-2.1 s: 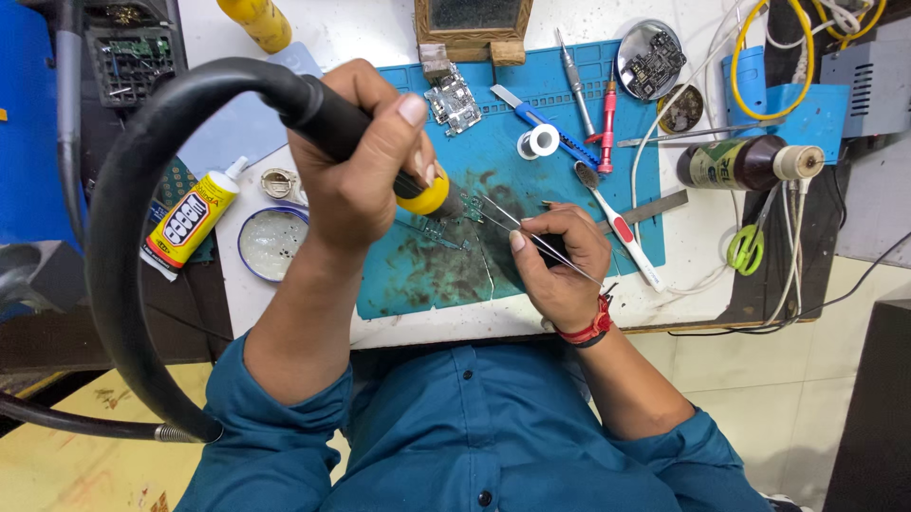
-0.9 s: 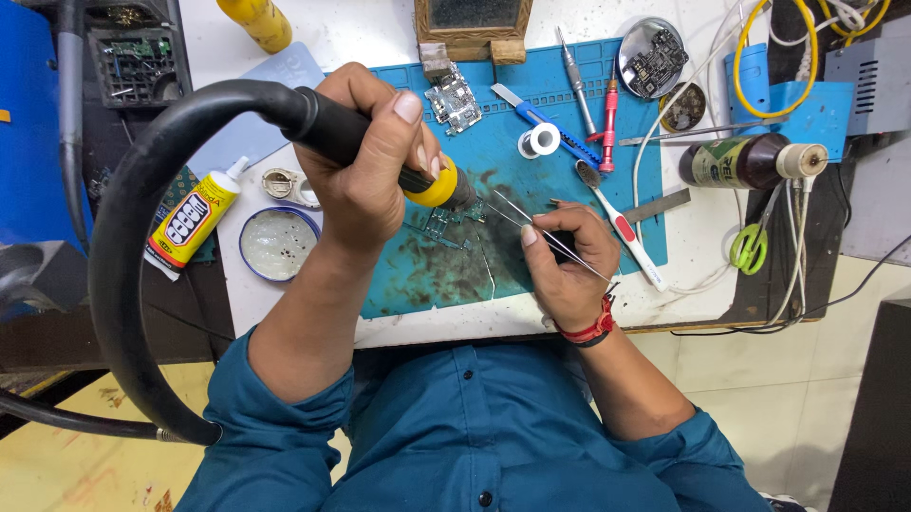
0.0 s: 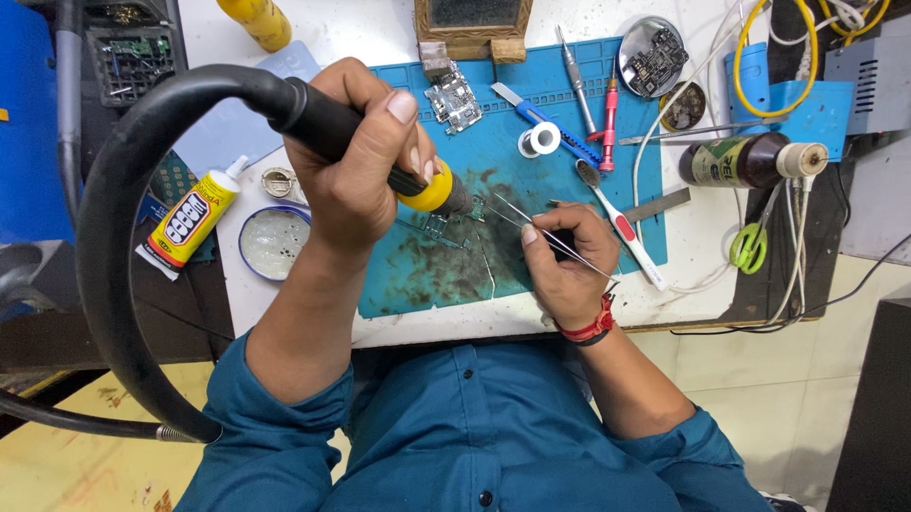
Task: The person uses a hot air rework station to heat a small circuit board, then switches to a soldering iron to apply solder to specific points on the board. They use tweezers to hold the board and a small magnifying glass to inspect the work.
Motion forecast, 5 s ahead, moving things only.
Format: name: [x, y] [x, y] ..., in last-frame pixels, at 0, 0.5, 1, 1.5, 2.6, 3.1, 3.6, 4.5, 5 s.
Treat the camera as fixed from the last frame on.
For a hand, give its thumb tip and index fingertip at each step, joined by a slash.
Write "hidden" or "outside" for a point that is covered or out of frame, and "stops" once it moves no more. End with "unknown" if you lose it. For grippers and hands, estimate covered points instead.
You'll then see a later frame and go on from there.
black and yellow hot air gun: [373, 152] [369, 152] [365, 149] [358, 144] [351, 149] [351, 151] [353, 150] [353, 150] [345, 153]
left hand: [403, 100]/[388, 139] [400, 102]/[382, 143] [395, 101]/[380, 143] [371, 88]/[361, 135] [371, 96]/[361, 139] [372, 94]/[362, 137] [374, 96]/[360, 138] [376, 96]/[362, 139] [358, 94]/[352, 140]

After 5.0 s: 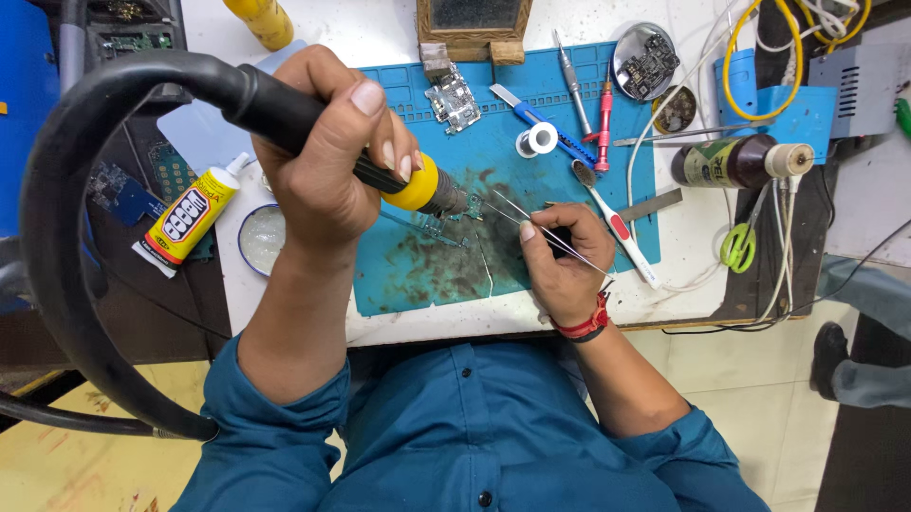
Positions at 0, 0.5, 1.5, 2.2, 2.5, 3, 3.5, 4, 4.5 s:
black and yellow hot air gun: [346, 145] [218, 336] [21, 300] stops
metal tweezers: [548, 235] [559, 240] [565, 252] [556, 262] [578, 249] [571, 253] [557, 251] [554, 252] [547, 270]
left hand: [360, 89]/[352, 133] [31, 494]/[152, 350] [197, 385]/[224, 363] [485, 281]/[440, 221] [463, 258]/[434, 214] [465, 279]/[426, 220] [452, 271]/[422, 217] [441, 258]/[424, 215] [442, 258]/[436, 246]
right hand: [528, 226]/[539, 218] [536, 232]/[546, 223] [543, 246]/[553, 237] [540, 256]/[551, 249] [561, 239]/[574, 228] [555, 248]/[567, 239] [541, 243]/[550, 234] [538, 250]/[547, 238] [521, 266]/[530, 255]

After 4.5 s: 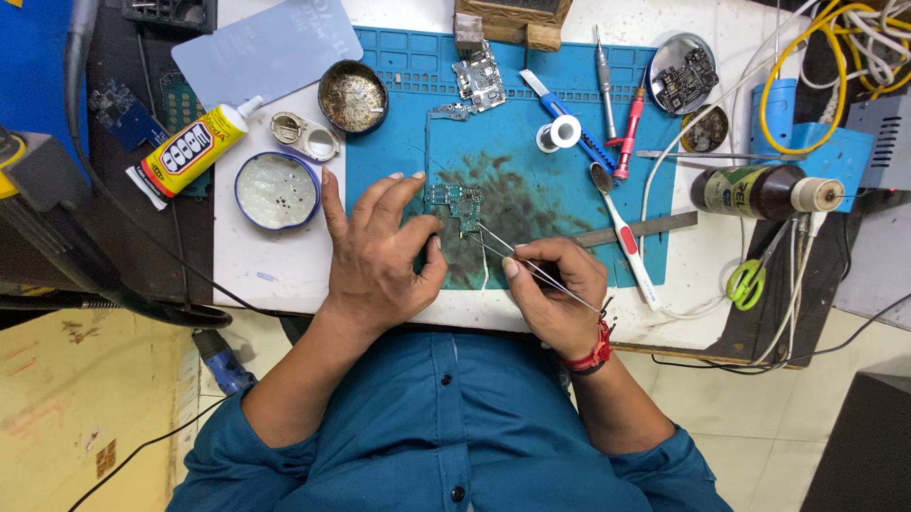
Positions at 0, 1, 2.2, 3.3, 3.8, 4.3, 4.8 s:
metal tweezers: [537, 270] [541, 272] [388, 263] [406, 254] stops
green soldering iron: hidden hidden outside [532, 305] stops
right hand: [512, 262]/[522, 253] [517, 266]/[528, 257] outside [520, 301]/[532, 291] stops

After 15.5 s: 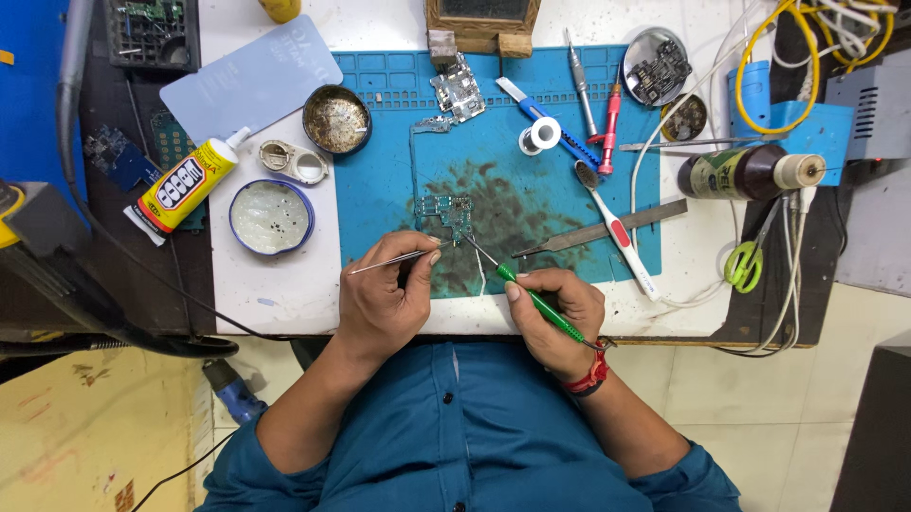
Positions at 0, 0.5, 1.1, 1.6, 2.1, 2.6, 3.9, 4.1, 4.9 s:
metal tweezers: [399, 257] [396, 258] [392, 260] [307, 285] [208, 324] [187, 258] [397, 250] [411, 260] [415, 261]
small green circuit board: [447, 212] [447, 212] [447, 212] [428, 202] [432, 243] [441, 231] [457, 222] stops
green soldering iron: [527, 292] [527, 293] [545, 289] [464, 182] [466, 254] [499, 256] [545, 287] [549, 294] [535, 291]
left hand: [433, 252]/[428, 244] [432, 252]/[427, 244] [428, 256]/[422, 246] [355, 275]/[331, 262] [266, 272]/[241, 266] [236, 225]/[222, 223] [440, 244]/[436, 234] [447, 247]/[443, 237] [451, 247]/[449, 236]
right hand: [513, 287]/[521, 280] [514, 287]/[522, 279] [521, 287]/[525, 267] [407, 254]/[448, 177] [435, 285]/[441, 236] [457, 280]/[477, 241] [529, 287]/[537, 269] [535, 291]/[544, 276] [518, 284]/[526, 273]

